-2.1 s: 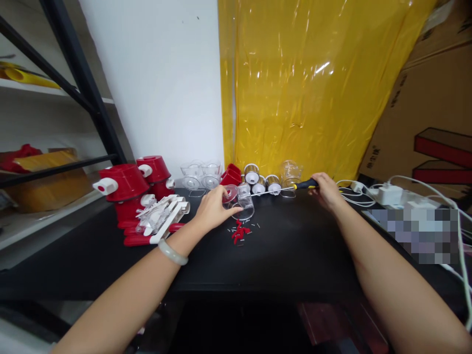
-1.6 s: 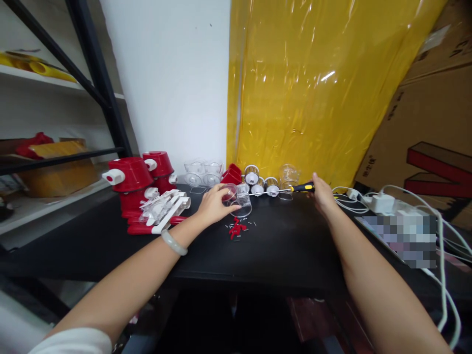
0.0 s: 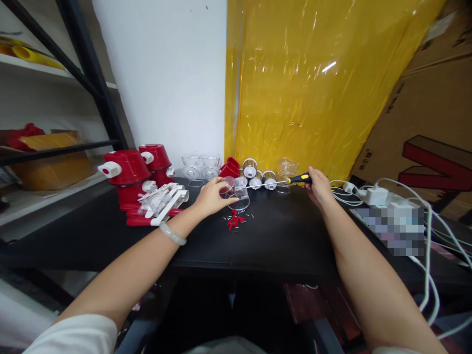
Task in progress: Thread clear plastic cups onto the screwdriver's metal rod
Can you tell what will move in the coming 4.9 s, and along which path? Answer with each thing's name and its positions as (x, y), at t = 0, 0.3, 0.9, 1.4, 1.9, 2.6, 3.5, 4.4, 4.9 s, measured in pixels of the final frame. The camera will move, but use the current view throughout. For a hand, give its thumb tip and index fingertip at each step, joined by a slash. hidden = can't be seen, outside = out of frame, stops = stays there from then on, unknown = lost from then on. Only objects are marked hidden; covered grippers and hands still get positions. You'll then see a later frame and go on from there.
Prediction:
right hand: (307, 166)/(308, 174) (318, 167)/(313, 171) (314, 167)/(310, 172) (312, 166)/(310, 172) (311, 168)/(310, 172) (308, 165)/(308, 173) (315, 164)/(309, 173) (320, 165)/(311, 172) (312, 170)/(311, 170)

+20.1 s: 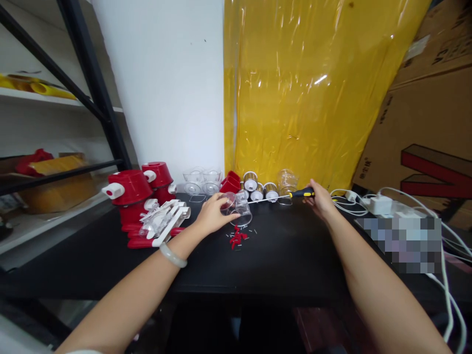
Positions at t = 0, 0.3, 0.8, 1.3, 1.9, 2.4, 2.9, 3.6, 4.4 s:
left hand: (238, 215)/(231, 208) (238, 216)/(231, 208) (238, 215)/(231, 208) (238, 215)/(231, 207) (238, 214)/(230, 204) (237, 212)/(228, 198) (235, 212)/(228, 199) stops
right hand: (310, 179)/(308, 188) (309, 185)/(310, 185) (311, 183)/(310, 185) (309, 185)/(311, 185) (308, 181)/(308, 186) (305, 185)/(308, 186) (305, 187)/(306, 187) (309, 183)/(305, 187) (305, 180)/(301, 190)

